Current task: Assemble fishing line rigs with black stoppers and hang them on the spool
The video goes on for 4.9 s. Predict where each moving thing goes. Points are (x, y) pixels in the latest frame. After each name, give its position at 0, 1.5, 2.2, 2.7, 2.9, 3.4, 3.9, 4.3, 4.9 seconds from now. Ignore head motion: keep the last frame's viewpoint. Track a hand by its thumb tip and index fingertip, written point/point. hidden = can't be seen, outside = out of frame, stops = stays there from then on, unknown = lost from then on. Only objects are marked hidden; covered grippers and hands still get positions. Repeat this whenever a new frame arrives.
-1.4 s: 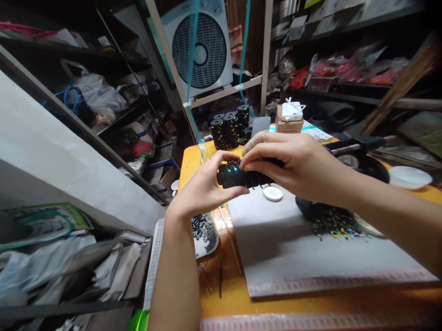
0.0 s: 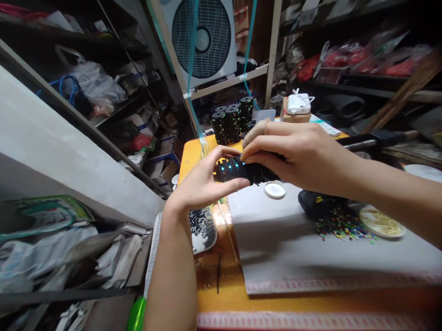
black ribbed foam spool: (250, 171) (276, 165) (272, 165) stops
long wooden stick with green rigs: (222, 215) (222, 215) (216, 203) (223, 191) (236, 195) (243, 207) (240, 206) (260, 235) (327, 248)
short white stick: hidden hidden hidden hidden (186, 202) (178, 193) (171, 287) (177, 296) (181, 290)
left hand: (250, 182)/(242, 157) (237, 160)/(234, 151) (171, 274)/(177, 261) (168, 245)/(178, 236) (183, 206)/(181, 198) (184, 193)/(182, 185) (168, 282)/(179, 286) (163, 279)/(183, 276) (300, 247)/(295, 241)
right hand: (249, 154)/(246, 163) (417, 90)/(319, 105) (219, 226)/(217, 213) (217, 191)/(217, 183) (228, 197)/(227, 192) (238, 211)/(247, 200) (246, 220)/(247, 208) (268, 247)/(255, 222) (352, 263)/(323, 243)

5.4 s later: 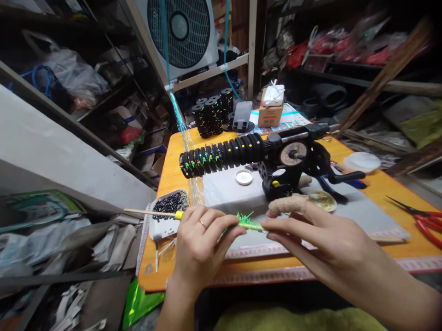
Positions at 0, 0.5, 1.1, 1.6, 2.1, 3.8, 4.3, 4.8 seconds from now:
long wooden stick with green rigs: (254, 226) (256, 229) (252, 229) (236, 230) (179, 191) (184, 194) stops
small bunch of green line rigs: hidden hidden hidden (240, 227) (254, 220) hidden hidden (249, 266)
left hand: (238, 226)/(237, 223) (248, 228)/(237, 227) (237, 226)/(227, 211) (223, 231)/(234, 219) (163, 188)/(170, 185) unknown
right hand: (279, 231)/(264, 228) (281, 234)/(273, 236) (283, 236)/(274, 225) (247, 235)/(242, 235) (269, 233)/(263, 224) unknown

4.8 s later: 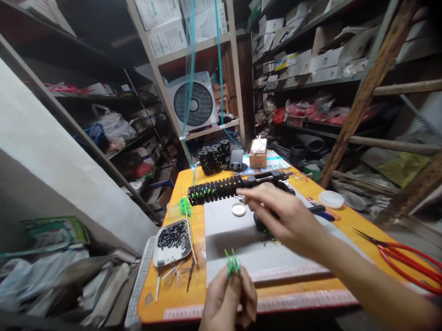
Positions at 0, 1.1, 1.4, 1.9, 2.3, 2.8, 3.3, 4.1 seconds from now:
small bunch of green line rigs: (233, 266) (233, 209) (223, 212) (234, 215) (217, 218) (209, 221) (230, 222) (208, 225)
left hand: (233, 262)/(244, 289) (237, 210)/(251, 217) (226, 211)/(241, 218) (237, 220)/(248, 217) (221, 219)/(235, 217) (213, 221)/(229, 224) (233, 230)/(239, 226) (211, 227)/(225, 221)
right hand: (252, 209)/(235, 197) (248, 206)/(245, 208) (246, 197)/(248, 205) (243, 215)/(237, 213) (239, 202)/(241, 210) (242, 205)/(241, 214) (235, 220)/(228, 220) (235, 199)/(236, 203)

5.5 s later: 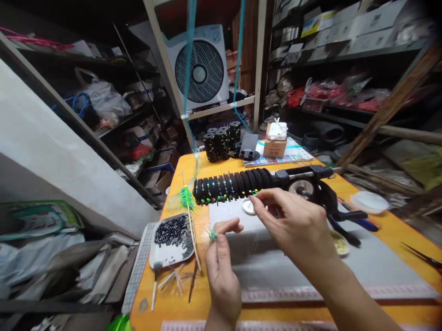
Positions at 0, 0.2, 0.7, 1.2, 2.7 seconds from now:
small bunch of green line rigs: (212, 235) (210, 236) (220, 237) (241, 240) (243, 202)
left hand: (218, 235)/(234, 222) (216, 236)/(233, 223) (226, 238)/(250, 239) (247, 245)/(264, 232) (230, 235)/(230, 224)
right hand: (253, 200)/(258, 204) (250, 199)/(255, 203) (254, 218)/(260, 227) (247, 237)/(243, 245) (242, 205)/(249, 200)

